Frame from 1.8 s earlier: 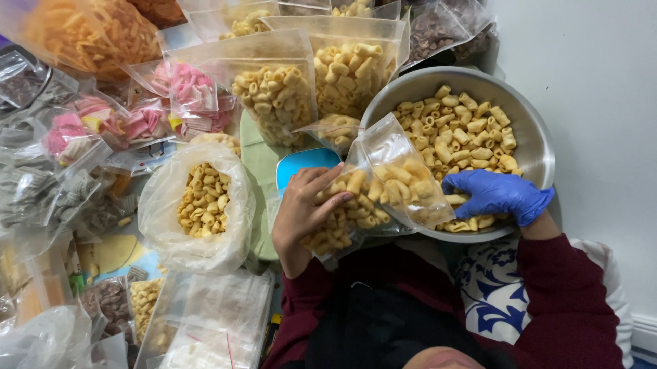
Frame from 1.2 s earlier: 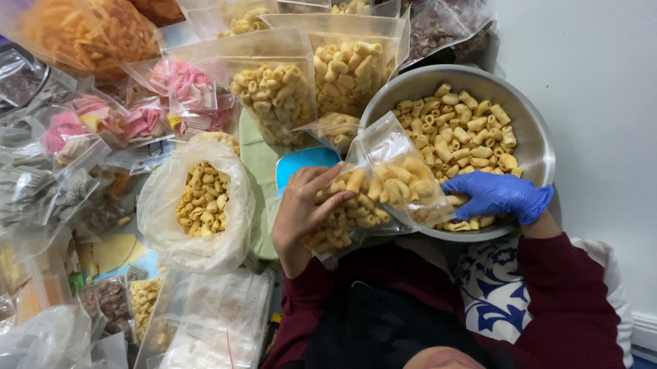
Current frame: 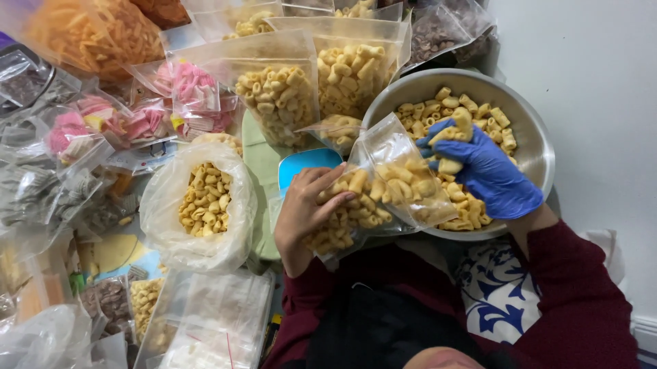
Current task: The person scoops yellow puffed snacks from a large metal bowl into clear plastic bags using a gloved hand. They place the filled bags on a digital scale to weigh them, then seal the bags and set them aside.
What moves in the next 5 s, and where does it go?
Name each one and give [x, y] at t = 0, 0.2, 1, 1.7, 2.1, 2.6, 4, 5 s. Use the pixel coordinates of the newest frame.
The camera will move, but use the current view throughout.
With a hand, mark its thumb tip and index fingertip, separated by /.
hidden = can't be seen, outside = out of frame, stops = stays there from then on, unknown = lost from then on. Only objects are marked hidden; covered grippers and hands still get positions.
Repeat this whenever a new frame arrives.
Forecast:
clear zip bag of yellow puffed snacks: [374, 193] [374, 194] [372, 192] [369, 197] [369, 195] [370, 194] [367, 189] [298, 134]
handful of yellow puffed snacks: [452, 140] [447, 143] [429, 164] [406, 183] hidden hidden hidden hidden
left hand: [353, 198]/[345, 165] [354, 198]/[346, 165] [354, 197]/[347, 164] [353, 200]/[346, 165] [354, 200]/[346, 165] [354, 200]/[346, 165] [341, 198]/[336, 164] [274, 175]/[249, 144]
right hand: [436, 144]/[436, 128] [429, 150]/[430, 135] [428, 154]/[412, 138] [432, 178]/[400, 172] [434, 193]/[405, 172] [423, 199]/[416, 157] [444, 181]/[420, 169] [337, 156]/[354, 132]

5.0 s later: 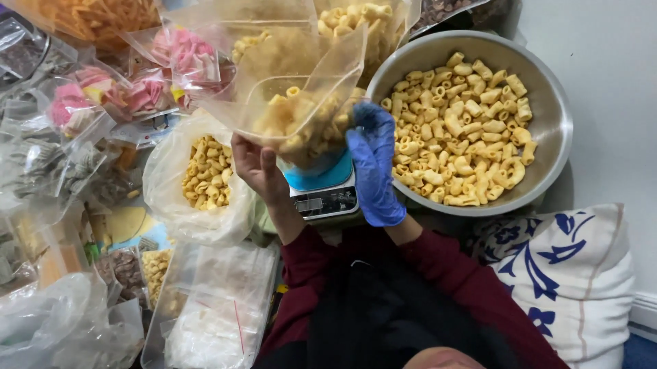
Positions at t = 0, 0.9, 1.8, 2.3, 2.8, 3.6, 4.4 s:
clear zip bag of yellow puffed snacks: [300, 108] [297, 120] [329, 101] [381, 106] [393, 109] [389, 116] [387, 116]
left hand: [274, 152]/[249, 119] [322, 164]/[268, 120] [329, 147]/[269, 109] [371, 104]/[345, 72] [360, 83]/[368, 71] [357, 88]/[371, 74] [361, 96]/[371, 82]
right hand: [341, 130]/[359, 104] [321, 133]/[344, 80] [325, 161]/[355, 121] [362, 159]/[339, 138] [358, 171]/[336, 151] [348, 173]/[331, 161] [339, 179]/[337, 190]

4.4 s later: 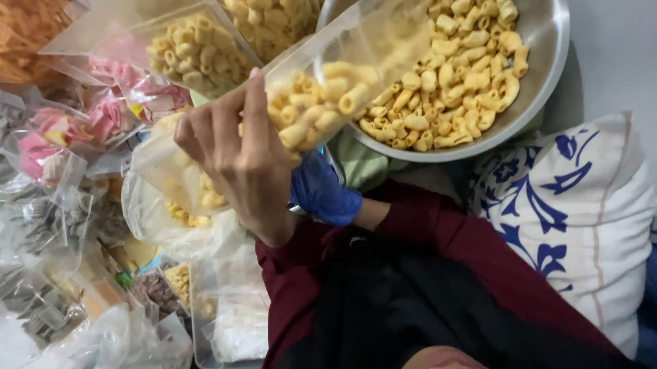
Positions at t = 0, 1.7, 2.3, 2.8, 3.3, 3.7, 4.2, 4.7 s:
clear zip bag of yellow puffed snacks: [300, 108] [292, 117] [219, 138] [221, 143] [226, 136] [235, 139] [236, 152] [285, 132]
left hand: [260, 94]/[259, 77] [207, 134]/[201, 122] [194, 179]/[170, 150] [235, 191]/[180, 152] [241, 187]/[141, 170] [294, 164]/[196, 139] [252, 167]/[200, 146] [285, 168]/[242, 119]
right hand: [308, 164]/[309, 177] [296, 189]/[290, 178] [271, 159]/[278, 116] [302, 161]/[291, 118] [366, 96]/[358, 36] [307, 140]/[298, 124] [360, 130]/[337, 83] [392, 105]/[367, 75]

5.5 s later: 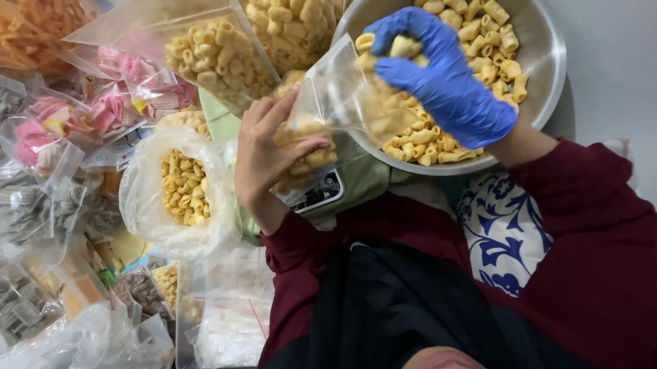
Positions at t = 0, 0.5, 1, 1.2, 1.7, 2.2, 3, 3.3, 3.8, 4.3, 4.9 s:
clear zip bag of yellow puffed snacks: [323, 123] [324, 120] [322, 122] [322, 120] [322, 123] [322, 122] [320, 123] [298, 112] [249, 115] [244, 118] [267, 134]
handful of yellow puffed snacks: [395, 51] [376, 69] hidden hidden hidden hidden hidden hidden hidden hidden hidden
handful of yellow puffed snacks: hidden hidden hidden hidden [416, 92] [391, 48] [369, 94] hidden hidden hidden hidden
left hand: [327, 143]/[299, 89] [326, 140]/[296, 87] [325, 142]/[294, 89] [324, 143]/[294, 89] [325, 145]/[295, 92] [325, 143]/[294, 89] [324, 144]/[292, 92] [288, 137]/[248, 99] [234, 177]/[174, 128] [265, 185]/[191, 112] [262, 176]/[224, 130]
right hand: [377, 68]/[382, 49] [405, 48]/[387, 65] [400, 112]/[395, 73] [416, 143]/[394, 97] [407, 111]/[411, 102] [382, 33]/[392, 25] [376, 49]/[367, 56] [435, 15]/[416, 17] [414, 70]/[417, 49] [292, 157]/[294, 81] [283, 184]/[286, 123]

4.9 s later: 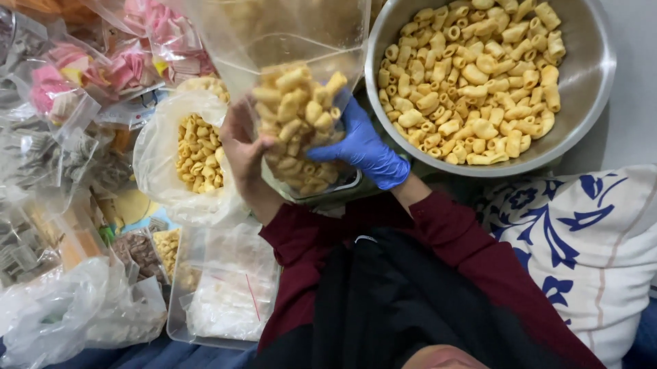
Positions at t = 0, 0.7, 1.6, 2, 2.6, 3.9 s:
clear zip bag of yellow puffed snacks: [298, 103] [304, 116] [308, 189] [328, 196] [344, 203] [341, 207]
left hand: [288, 146]/[253, 92] [294, 159]/[268, 142] [282, 168]/[266, 160] [305, 176]/[303, 168] [357, 183]/[358, 179] [346, 190]/[342, 188]
right hand: [308, 157]/[318, 93] [314, 175]/[326, 129] [335, 212]/[332, 181] [397, 208]/[369, 162] [358, 192]/[359, 181] [367, 205]/[364, 194]

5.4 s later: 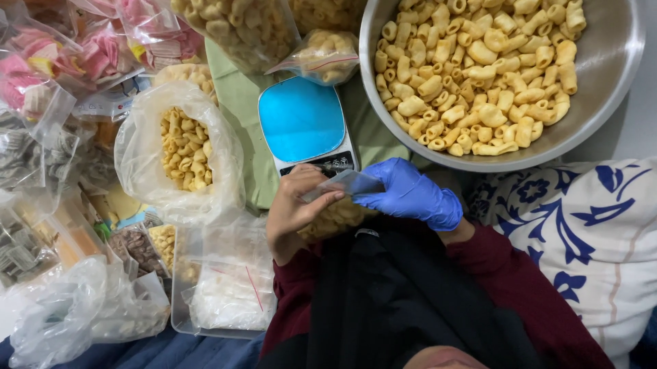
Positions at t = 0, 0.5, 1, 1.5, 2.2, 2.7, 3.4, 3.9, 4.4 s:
clear zip bag of yellow puffed snacks: [335, 205] [335, 204] [335, 206] [337, 207] [334, 208] [335, 209] [330, 212] [328, 213] [324, 215]
left hand: [344, 195]/[341, 193] [339, 188]/[333, 191] [345, 187]/[340, 189] [348, 188]/[345, 190] [345, 185]/[345, 185] [341, 189]/[341, 187] [335, 196]/[337, 195] [329, 198]/[332, 196] [318, 201]/[320, 198]
right hand: [363, 203]/[358, 195] [358, 201]/[354, 193] [352, 199]/[353, 189] [355, 197]/[357, 192] [351, 186]/[350, 187] [355, 193]/[364, 193] [355, 207]/[364, 198] stops

